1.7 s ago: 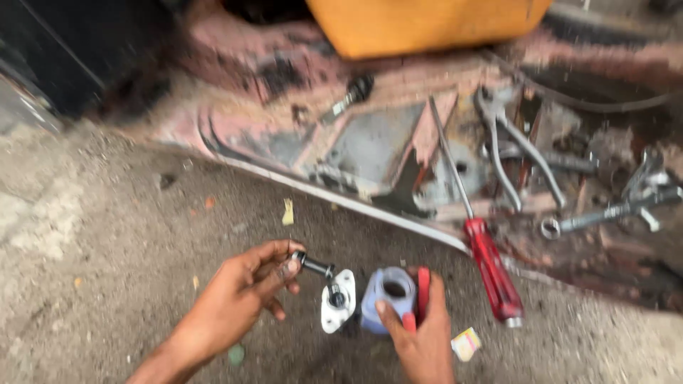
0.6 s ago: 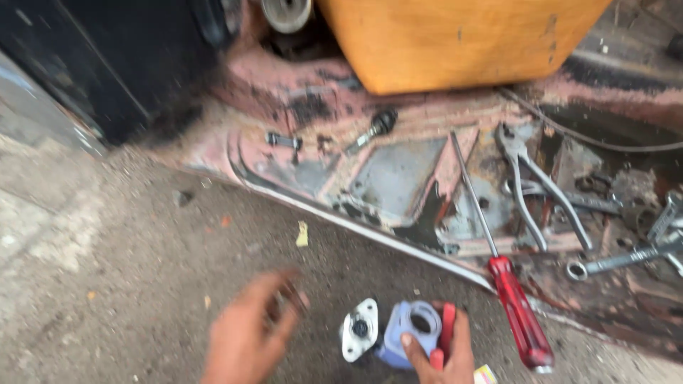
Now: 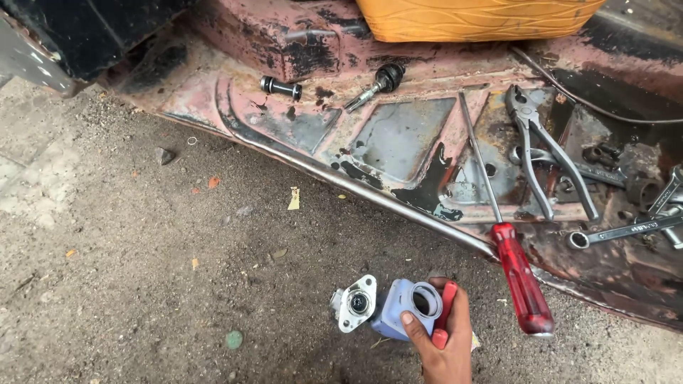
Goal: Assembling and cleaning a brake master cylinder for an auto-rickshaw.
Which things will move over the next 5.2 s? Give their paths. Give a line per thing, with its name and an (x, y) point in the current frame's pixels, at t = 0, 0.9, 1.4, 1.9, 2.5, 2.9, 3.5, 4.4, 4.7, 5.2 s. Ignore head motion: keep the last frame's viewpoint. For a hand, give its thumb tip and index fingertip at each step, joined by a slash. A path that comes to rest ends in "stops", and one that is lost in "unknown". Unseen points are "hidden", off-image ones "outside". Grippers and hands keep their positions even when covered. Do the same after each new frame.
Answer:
brake master cylinder with blue reservoir: (386, 307) (382, 315) (377, 303) (322, 290) (311, 279) (311, 284) (316, 286) (308, 294) (314, 301) (293, 289)
long red-handled screwdriver: (502, 229) (502, 229) (502, 229) (502, 229) (434, 326) (397, 345) (363, 302) (441, 343) (408, 320) (496, 216)
red-handled pliers: (444, 315) (443, 320) (444, 336) (445, 359) stops
dark patterned rag: hidden (327, 328) hidden hidden (283, 313) (284, 316) (291, 318) (283, 328) (278, 336) (269, 352)
left hand: (350, 382)/(339, 372) (342, 351)/(335, 296) (349, 314)/(339, 276) (297, 293)/(295, 260) (293, 289)/(288, 258) (290, 292)/(288, 261) (293, 294)/(292, 267) (287, 304)/(286, 268) (285, 321)/(286, 266) (281, 313)/(267, 274)

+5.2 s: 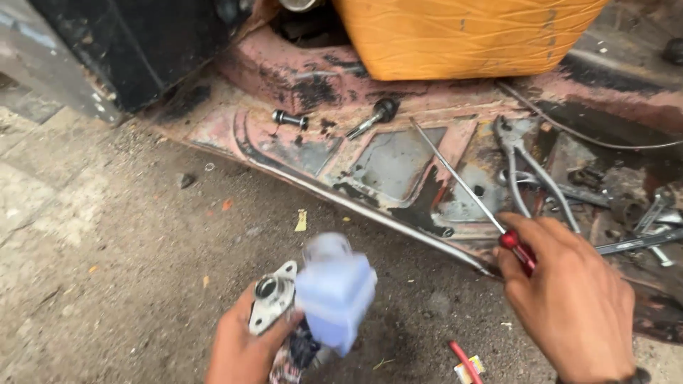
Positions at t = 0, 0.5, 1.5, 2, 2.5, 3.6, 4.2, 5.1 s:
brake master cylinder with blue reservoir: (315, 299) (328, 314) (326, 328) (307, 362) stops
long red-handled screwdriver: (499, 229) (507, 230) (317, 304) (336, 326) (311, 295) (291, 255) (307, 268) (277, 213)
dark patterned rag: (292, 356) (308, 350) outside (245, 360) (280, 338) (287, 299) (273, 308) (297, 333)
left hand: (304, 320)/(291, 284) (318, 312)/(304, 316) (255, 346)/(251, 352) (249, 337)/(257, 321) (273, 296)/(289, 295) (249, 289)/(296, 286) (264, 308)/(280, 298) (296, 288)/(294, 292)
right hand: (502, 256)/(512, 220) (504, 269)/(516, 234) (312, 370)/(339, 318) (318, 364)/(337, 337) (286, 352)/(288, 346) (269, 293)/(280, 284) (298, 299)/(290, 294) (254, 201)/(241, 212)

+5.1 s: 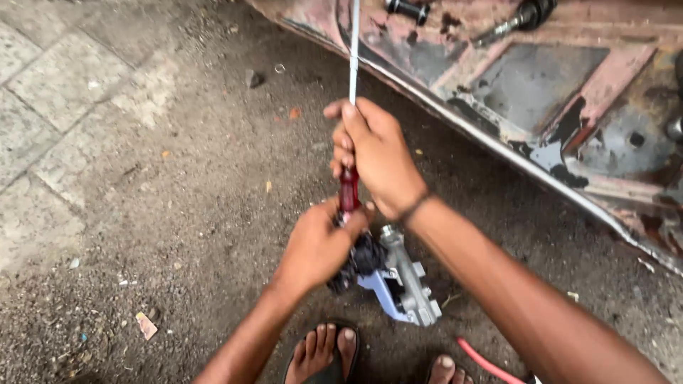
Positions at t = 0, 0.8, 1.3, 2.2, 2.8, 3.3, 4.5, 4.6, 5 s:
brake master cylinder with blue reservoir: (397, 283) (397, 283) (397, 283) (397, 283) (397, 283) (348, 290) (155, 200) stops
long red-handled screwdriver: (351, 133) (359, 112) (341, 196) (378, 257) (433, 238) (407, 235) (178, 88) (177, 97) (185, 86)
dark patterned rag: (360, 259) (310, 309) (285, 241) (266, 204) (278, 310) (324, 294) (44, 67) outside hidden
left hand: (366, 215)/(359, 219) (322, 266)/(319, 256) (298, 206)/(288, 205) (350, 239)/(342, 223) (315, 247)/(283, 220) (354, 258)/(321, 241) (300, 293)/(274, 281) (302, 324)/(284, 316) (118, 142)/(119, 153)
right hand: (344, 110)/(324, 121) (361, 115)/(330, 109) (427, 253)/(416, 224) (399, 279)/(386, 268) (423, 246)/(417, 224) (385, 232)/(386, 214) (167, 76)/(162, 53) (175, 72)/(166, 47) (180, 87)/(164, 60)

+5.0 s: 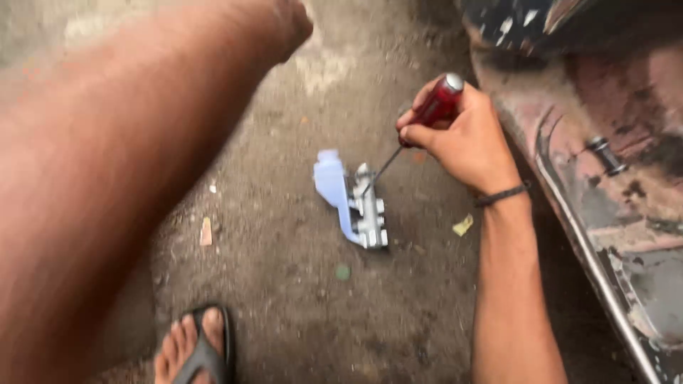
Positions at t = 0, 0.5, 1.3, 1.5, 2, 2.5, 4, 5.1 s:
long red-handled screwdriver: (412, 133) (382, 139) (412, 146) (418, 147) (420, 145) (412, 147) (393, 146) (379, 139)
left hand: (299, 118)/(290, 124) (345, 195)/(308, 177) (361, 214)/(334, 172) (364, 215)/(337, 171) (367, 215)/(341, 171) (365, 214)/(339, 173) (367, 214)/(335, 174) (362, 214)/(332, 173)
right hand: (407, 131)/(415, 108) (375, 134)/(381, 111) (413, 135)/(430, 109) (417, 135)/(436, 111) (420, 133)/(440, 109) (407, 132)/(438, 98) (447, 79)/(429, 93) (429, 69)/(401, 86)

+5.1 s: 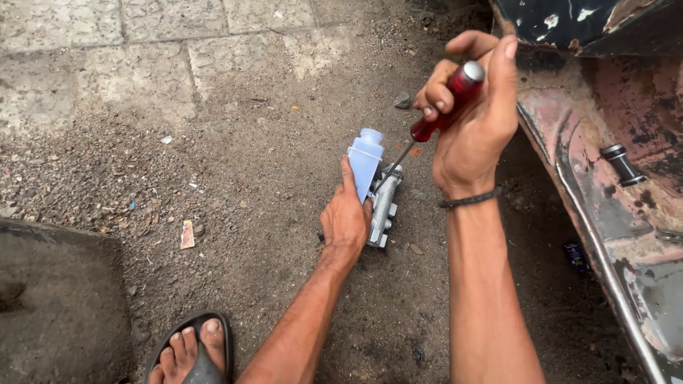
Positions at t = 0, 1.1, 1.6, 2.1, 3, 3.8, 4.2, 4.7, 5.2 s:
long red-handled screwdriver: (420, 132) (424, 135) (430, 139) (438, 134) (446, 133) (449, 145) (465, 162) (458, 229) (450, 223)
left hand: (368, 203)/(337, 159) (368, 206)/(339, 159) (370, 205)/(341, 158) (369, 203)/(339, 156) (373, 220)/(344, 156) stops
right hand: (495, 54)/(450, 71) (512, 51)/(456, 68) (512, 57)/(465, 77) (523, 49)/(480, 73) (548, 61)/(474, 77) (552, 62)/(483, 79) (620, 92)/(517, 120) (611, 199)/(517, 215) (591, 187)/(507, 207)

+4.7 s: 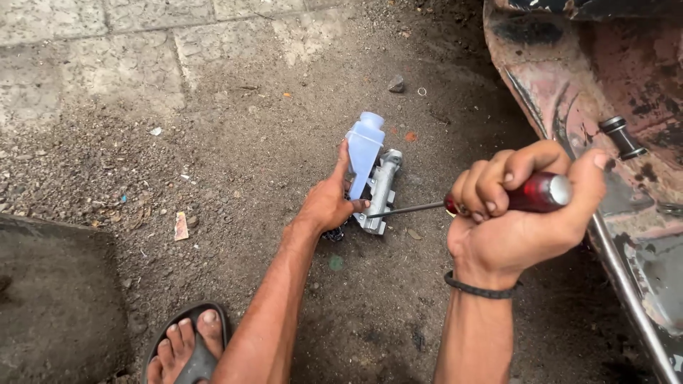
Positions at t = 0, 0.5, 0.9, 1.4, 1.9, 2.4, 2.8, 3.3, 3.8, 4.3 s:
long red-handled screwdriver: (454, 204) (445, 199) (444, 197) (446, 197) (444, 198) (438, 196) (418, 173) (427, 178) (421, 179) (422, 164)
right hand: (611, 164)/(514, 187) (590, 154)/(504, 180) (589, 154)/(501, 177) (589, 155)/(505, 176) (589, 157)/(506, 179) (577, 156)/(495, 173) (523, 130)/(466, 138) (546, 123)/(462, 135) (508, 112)/(460, 104) (533, 93)/(462, 122)

